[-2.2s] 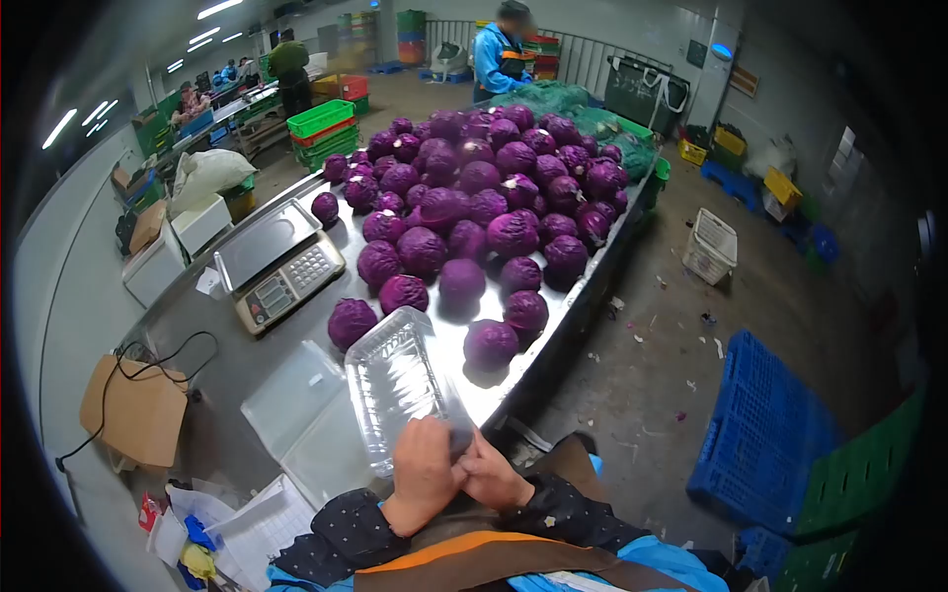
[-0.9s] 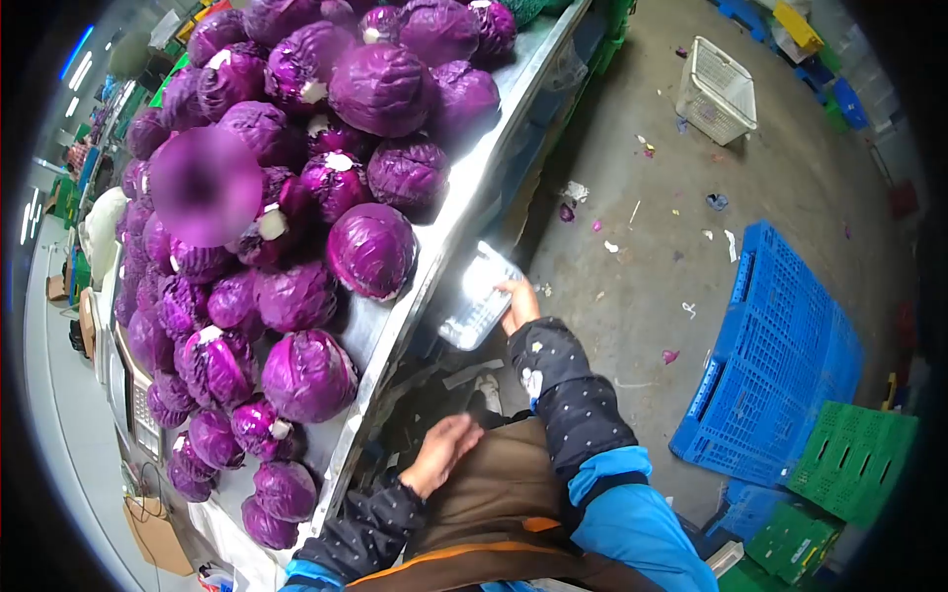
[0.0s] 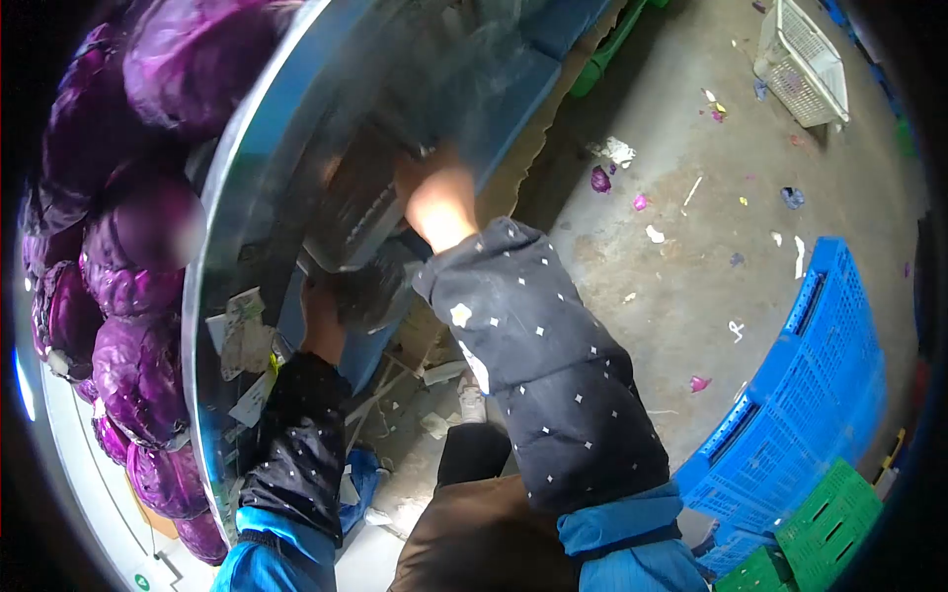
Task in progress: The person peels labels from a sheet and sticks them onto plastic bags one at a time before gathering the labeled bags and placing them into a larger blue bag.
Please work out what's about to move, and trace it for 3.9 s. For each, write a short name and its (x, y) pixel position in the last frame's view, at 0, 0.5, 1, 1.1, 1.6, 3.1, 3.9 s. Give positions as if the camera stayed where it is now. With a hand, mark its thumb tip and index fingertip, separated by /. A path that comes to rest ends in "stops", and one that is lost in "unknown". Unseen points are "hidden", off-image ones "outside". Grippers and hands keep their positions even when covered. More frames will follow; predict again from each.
white sheet of green labels: outside outside outside outside outside (179, 589) (182, 590)
left hand: (329, 269)/(335, 262) (424, 421)/(406, 394) outside outside outside outside/(193, 580) outside/(187, 587)
right hand: (395, 158)/(435, 148) (497, 406)/(499, 391) outside outside outside (192, 577)/(187, 568) (180, 570)/(175, 567)

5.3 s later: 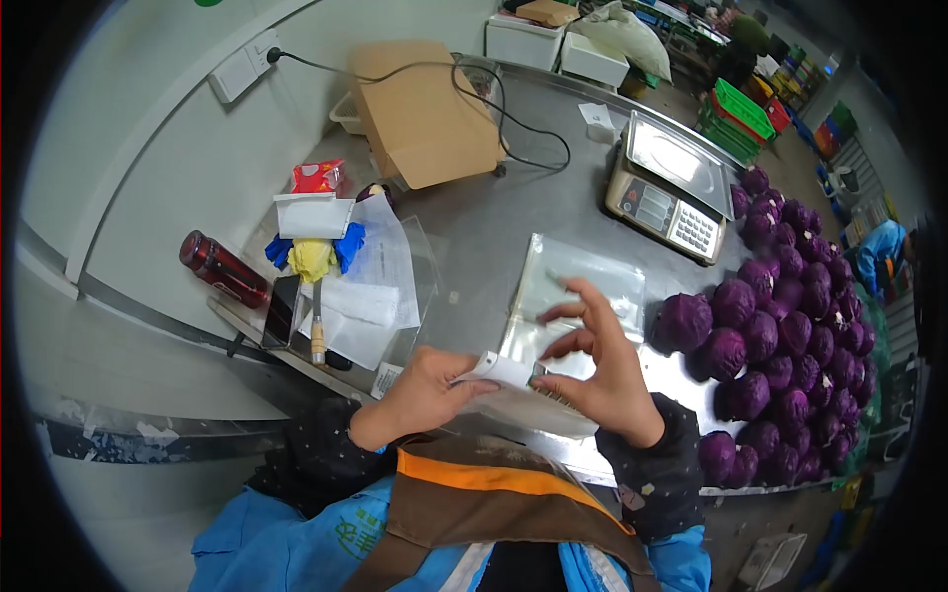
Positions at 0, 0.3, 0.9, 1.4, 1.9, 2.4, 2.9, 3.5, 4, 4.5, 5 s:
white sheet of green labels: (526, 397) (432, 323) (403, 315) (403, 315) (403, 315) (352, 318) (345, 298) (363, 321) (386, 283) stops
large clear plastic bag: (419, 274) (419, 274) (419, 274) (419, 274) (419, 274) (419, 274) (419, 274) (419, 220) (613, 279) (732, 378) (722, 376)
left hand: (492, 385)/(500, 369) (381, 302)/(368, 285) (526, 374)/(529, 361) (539, 374)/(556, 344) (406, 288)/(411, 274) (363, 371)/(378, 365) (300, 288)/(312, 280) (289, 267)/(301, 256) (418, 235)/(422, 182) (672, 331)/(678, 321) (556, 262)/(542, 287)
right hand: (536, 387)/(557, 301) (626, 373)/(664, 312) (644, 379)/(670, 364) (579, 399)/(586, 375) (585, 406)/(589, 379) (438, 248)/(452, 204) (454, 243)/(472, 200) (517, 166)/(528, 106) (695, 248)/(737, 206) (792, 346)/(840, 281) (809, 377)/(848, 334)

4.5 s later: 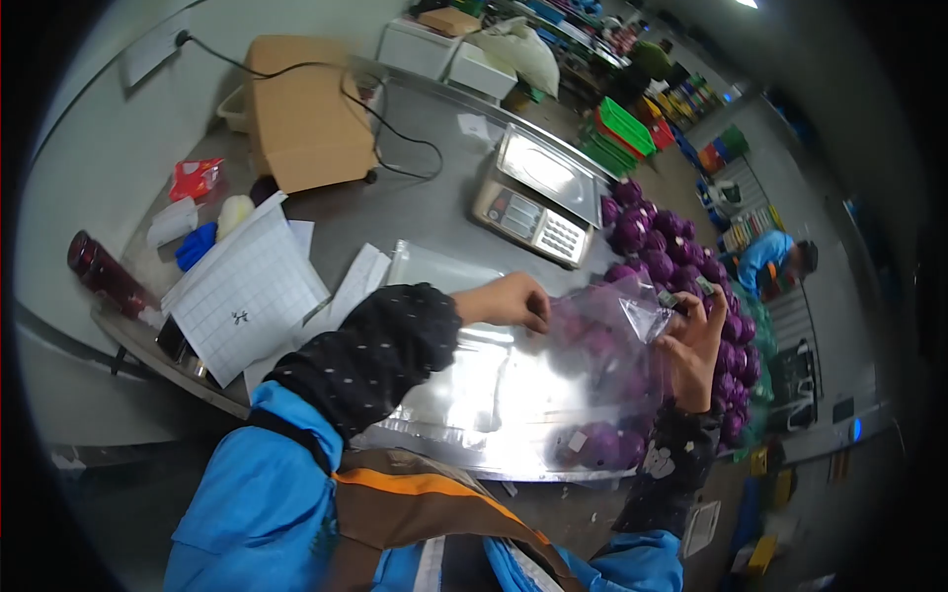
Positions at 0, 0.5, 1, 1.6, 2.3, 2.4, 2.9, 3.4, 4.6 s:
large clear plastic bag: (600, 370) (592, 369) (640, 372) (639, 387) stops
left hand: (537, 330)/(542, 321) (421, 268)/(408, 292) (422, 297)/(423, 315) (433, 339)/(448, 333) (437, 348)/(444, 340) (423, 325)/(423, 307) (432, 372)/(459, 357) (453, 341)/(461, 337) (382, 384)/(396, 392)
right hand: (658, 338)/(708, 280) (682, 365)/(721, 325) (718, 366)/(757, 343) (690, 428)/(710, 436) (527, 382)/(571, 356) (513, 394)/(556, 372) (528, 392)/(541, 377) (521, 416)/(528, 397) (504, 377)/(524, 358)

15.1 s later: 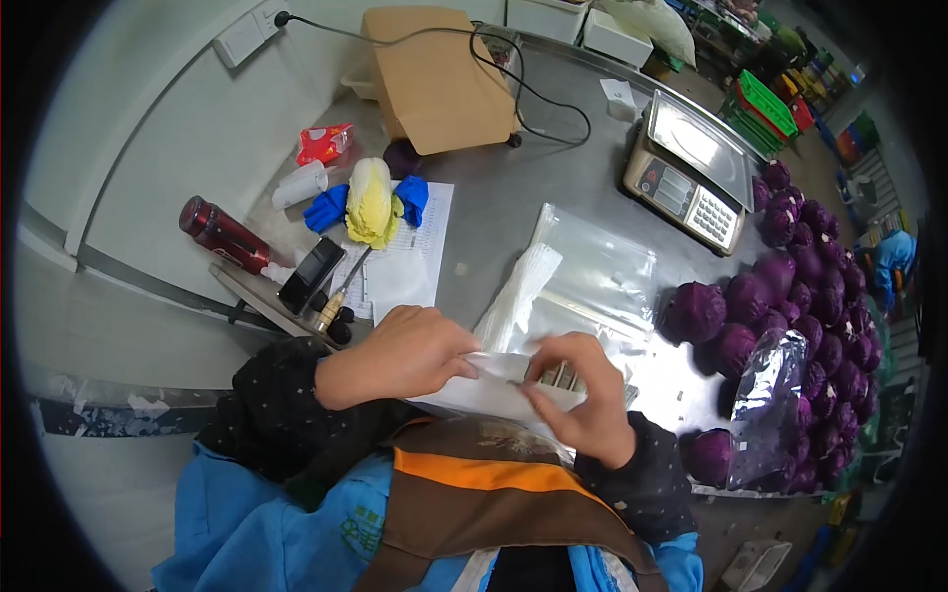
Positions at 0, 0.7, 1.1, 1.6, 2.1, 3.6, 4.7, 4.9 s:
white sheet of green labels: (504, 385) (512, 388) (520, 408) (511, 397) (401, 281) stops
left hand: (473, 373)/(464, 364) (476, 370)/(484, 344) (510, 380)/(508, 373) (500, 365)/(491, 360) (505, 369)/(523, 346) (522, 368)/(523, 358) (515, 372)/(524, 365) (520, 370)/(529, 363)
right hand: (528, 384)/(534, 339) (558, 397)/(604, 310) (562, 381)/(594, 310) (534, 373)/(570, 290) (619, 372)/(662, 347) (652, 394)/(669, 388) (613, 376)/(620, 372) (639, 376)/(646, 367)

